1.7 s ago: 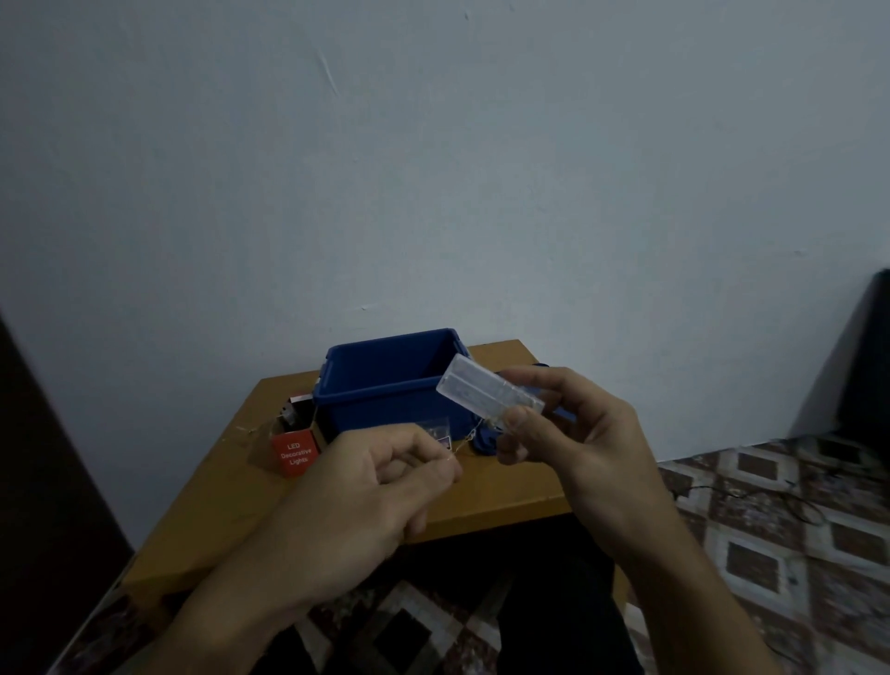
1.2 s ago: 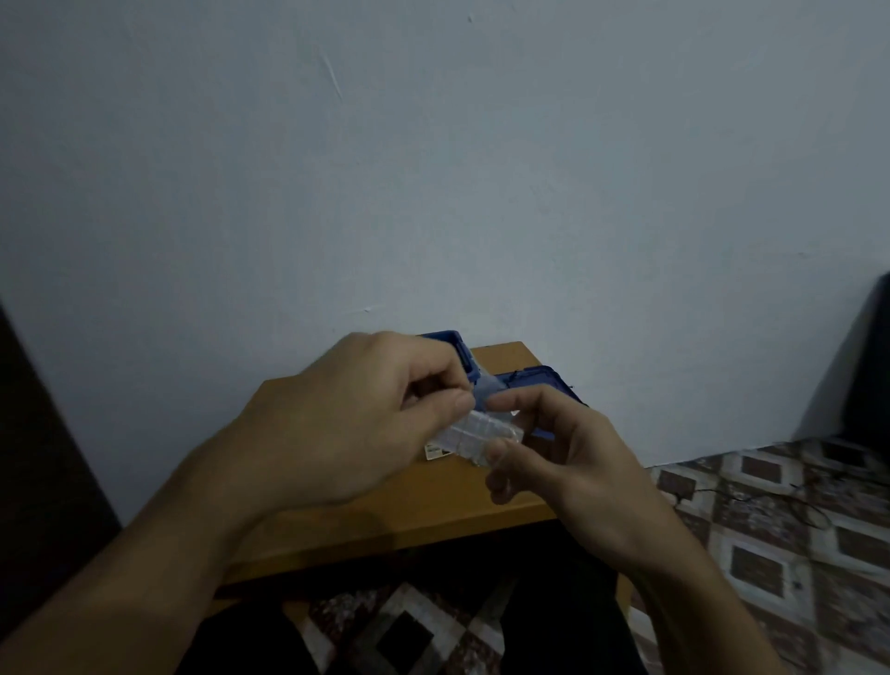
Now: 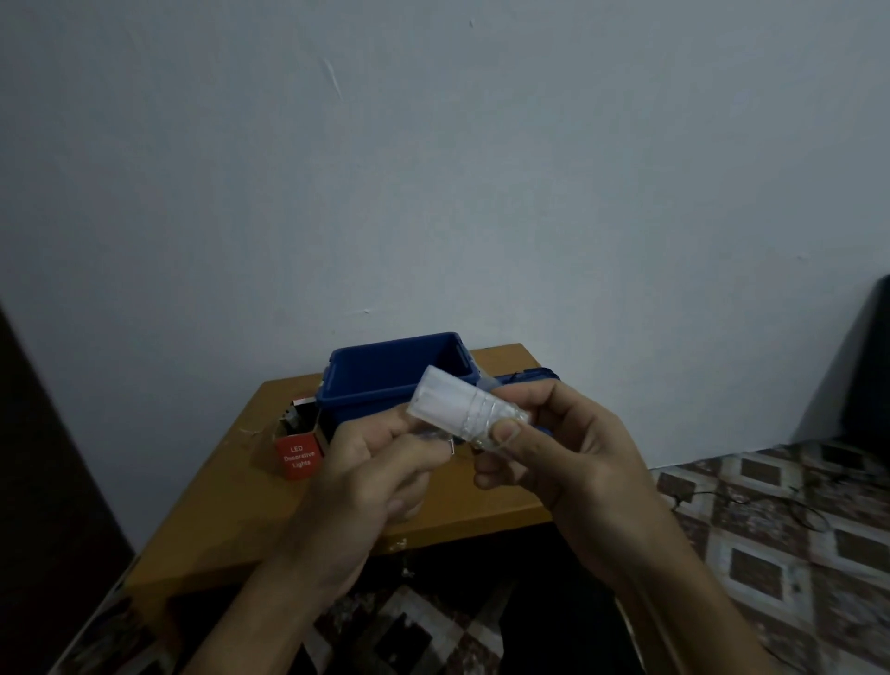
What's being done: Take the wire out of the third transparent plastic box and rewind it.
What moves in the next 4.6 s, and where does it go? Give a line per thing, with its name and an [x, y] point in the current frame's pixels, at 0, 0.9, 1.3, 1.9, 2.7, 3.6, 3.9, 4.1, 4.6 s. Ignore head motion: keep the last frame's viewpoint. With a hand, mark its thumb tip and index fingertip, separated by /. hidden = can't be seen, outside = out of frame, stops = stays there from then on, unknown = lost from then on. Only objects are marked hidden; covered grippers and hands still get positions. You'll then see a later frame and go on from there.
clear battery box with light wire: [469, 411] [473, 422] [480, 408] [488, 403] [462, 452] [481, 400] [481, 407] stops
left hand: [455, 443]/[483, 422] [464, 435]/[469, 474] [455, 414]/[471, 464] [453, 445]/[448, 483] [472, 393]/[462, 409] [442, 396]/[452, 452] [446, 399]/[464, 449] [454, 412]/[467, 450] [463, 408]/[469, 456]
right hand: [498, 429]/[488, 406] [495, 438]/[483, 407] [505, 422]/[496, 389] [513, 416]/[509, 382] [491, 455]/[482, 440] [506, 424]/[500, 365] [502, 428]/[484, 376] [503, 431]/[489, 390] [507, 428]/[491, 391]

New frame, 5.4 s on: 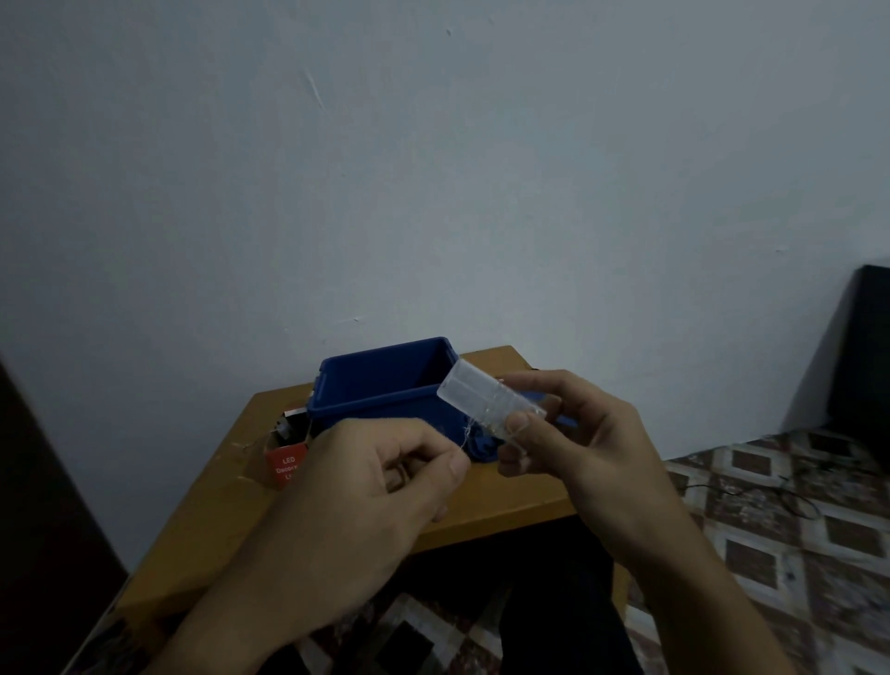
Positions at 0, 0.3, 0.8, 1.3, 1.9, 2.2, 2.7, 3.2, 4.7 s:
clear battery box with light wire: [491, 401] [472, 438] [463, 460] [479, 411] [470, 414] [473, 413] [486, 402] [473, 435] [466, 432]
left hand: [467, 451]/[476, 483] [475, 406]/[457, 430] [464, 417]/[447, 430] [457, 423]/[458, 404] [439, 407]/[453, 445] [445, 400]/[449, 445] [440, 426]/[453, 449] [447, 413]/[444, 437] [426, 452]/[444, 447]
right hand: [511, 418]/[501, 386] [487, 445]/[473, 416] [488, 471]/[470, 440] [503, 436]/[485, 397] [484, 434]/[470, 384] [489, 432]/[476, 389] [505, 422]/[497, 385] [489, 448]/[483, 422] [490, 453]/[476, 419]

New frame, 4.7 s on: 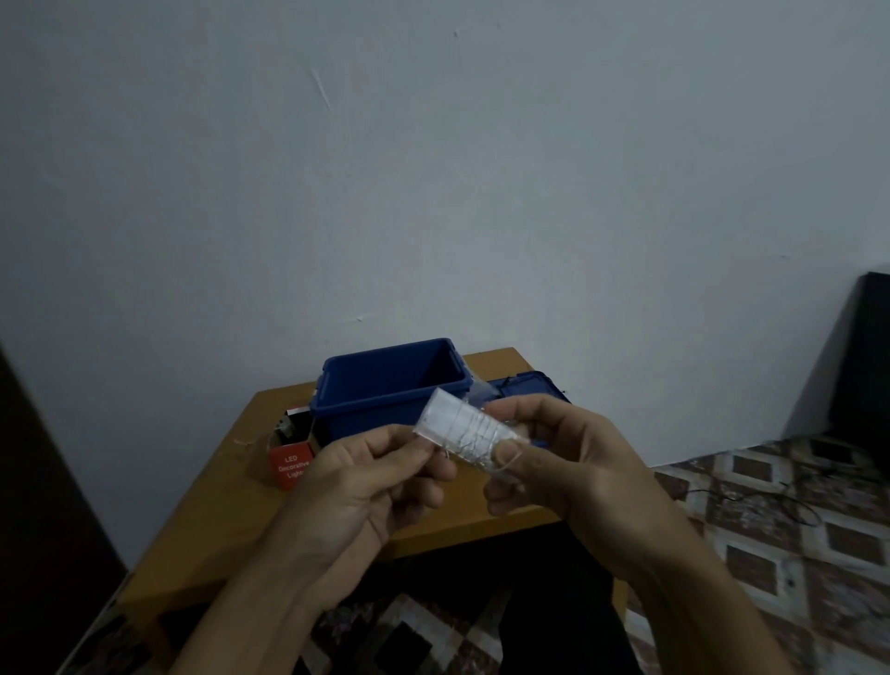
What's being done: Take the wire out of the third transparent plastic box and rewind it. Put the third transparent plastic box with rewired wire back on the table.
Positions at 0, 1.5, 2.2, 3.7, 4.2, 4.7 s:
clear battery box with light wire: [471, 433] [464, 474] [505, 480] [475, 455] [421, 486] [416, 436]
small clear labelled zip bag: [500, 408] [500, 408] [500, 408] [435, 429] [386, 471] [385, 474]
left hand: [432, 452]/[449, 448] [448, 462]/[455, 449] [489, 451]/[506, 463] [425, 441]/[416, 419] [365, 481]/[371, 451] [372, 487]/[377, 456]
right hand: [496, 453]/[482, 420] [458, 460]/[454, 464] [500, 456]/[495, 474] [471, 438]/[468, 452] [417, 468]/[416, 479] [411, 419]/[415, 433]

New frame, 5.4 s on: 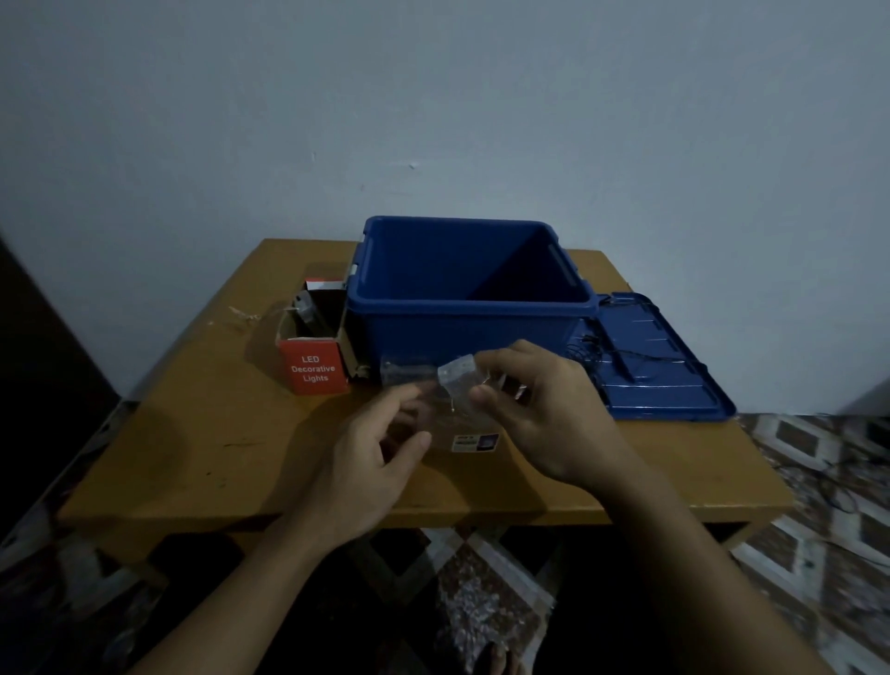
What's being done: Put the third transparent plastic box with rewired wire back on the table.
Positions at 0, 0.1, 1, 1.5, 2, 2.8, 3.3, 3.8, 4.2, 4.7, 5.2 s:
clear battery box with light wire: [466, 390] [465, 390] [440, 418] [453, 437] [454, 436] [445, 435] stops
left hand: [427, 434]/[436, 386] [426, 433]/[433, 386] [426, 440]/[433, 390] [432, 440]/[445, 419] [425, 423]/[441, 416] [429, 423]/[428, 429] [419, 418]/[405, 404] [413, 407]/[415, 394] [407, 412]/[420, 403] [412, 407]/[420, 401] [412, 412]/[424, 411]
right hand: [473, 383]/[467, 368] [471, 383]/[465, 368] [427, 418]/[438, 392] [503, 411]/[496, 409] [478, 433]/[489, 439] [461, 429]/[469, 432] [486, 410]/[495, 404] [492, 416]/[486, 410] [492, 416]/[485, 405] [480, 416]/[481, 418] [476, 417]/[477, 412]

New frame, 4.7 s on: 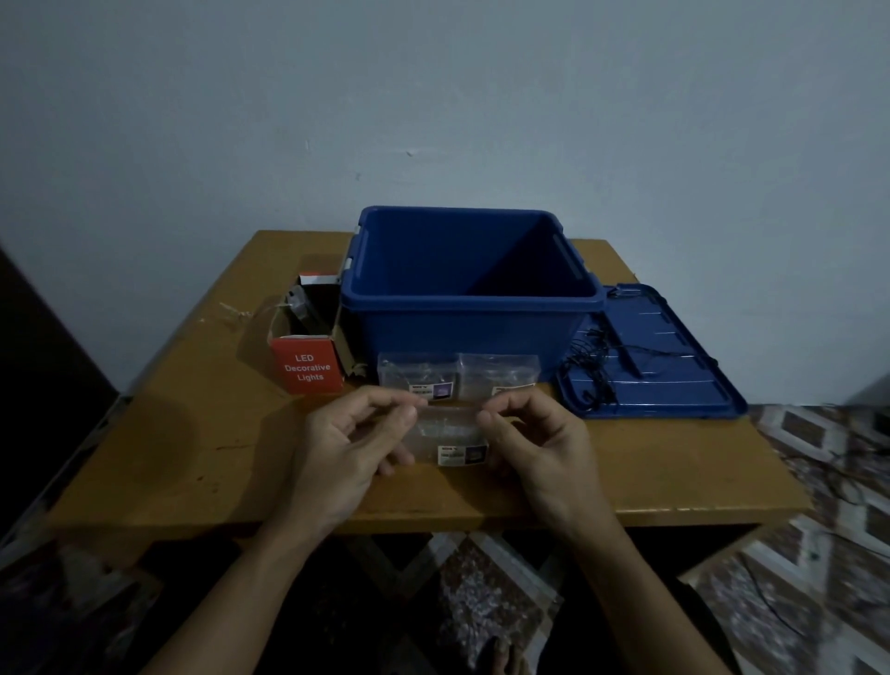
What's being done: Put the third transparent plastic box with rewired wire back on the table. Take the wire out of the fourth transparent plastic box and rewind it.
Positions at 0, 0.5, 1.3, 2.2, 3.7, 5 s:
clear battery box with light wire: [449, 433] [448, 434] [449, 434] [449, 430] [417, 404] [417, 404]
small clear labelled zip bag: [449, 434] [448, 435] [449, 437] [448, 436] [418, 403] [418, 403]
left hand: [411, 409]/[419, 402] [411, 412]/[424, 411] [432, 407]/[443, 407] [412, 404]/[434, 402] [353, 400]/[359, 403] [245, 321]/[254, 330]
right hand: [482, 418]/[483, 420] [478, 419]/[479, 413] [468, 414]/[458, 414] [486, 416]/[466, 418] [479, 424]/[480, 419] [288, 298]/[283, 275]

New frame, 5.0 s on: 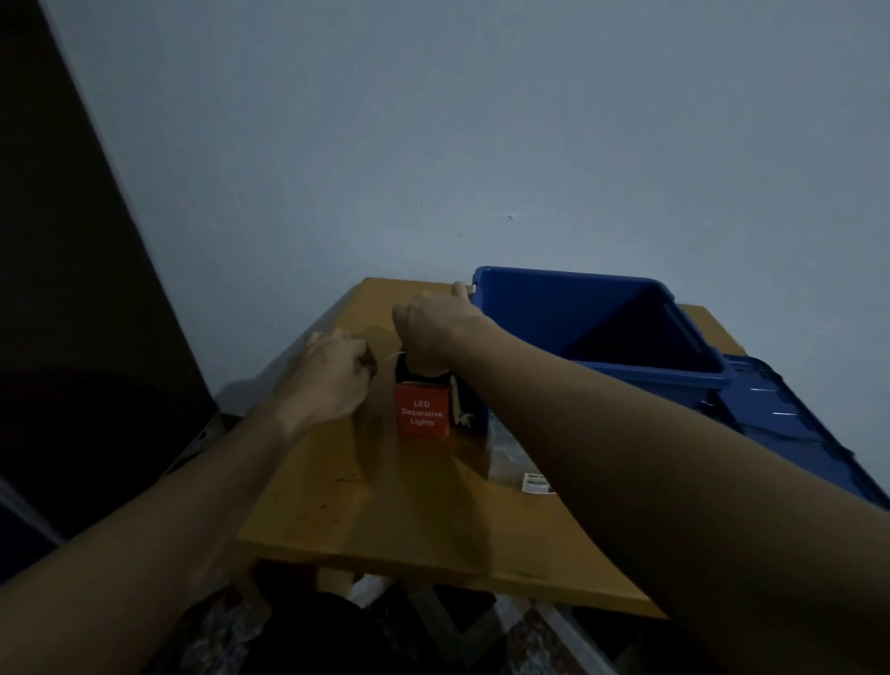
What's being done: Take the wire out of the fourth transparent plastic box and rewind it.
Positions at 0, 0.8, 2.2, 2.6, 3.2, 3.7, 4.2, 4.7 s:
clear battery box with light wire: hidden [437, 338] outside outside outside outside outside outside
left hand: [367, 362]/[372, 371] [404, 283]/[378, 338] unknown
right hand: [410, 346]/[406, 324] [468, 303]/[461, 268] unknown

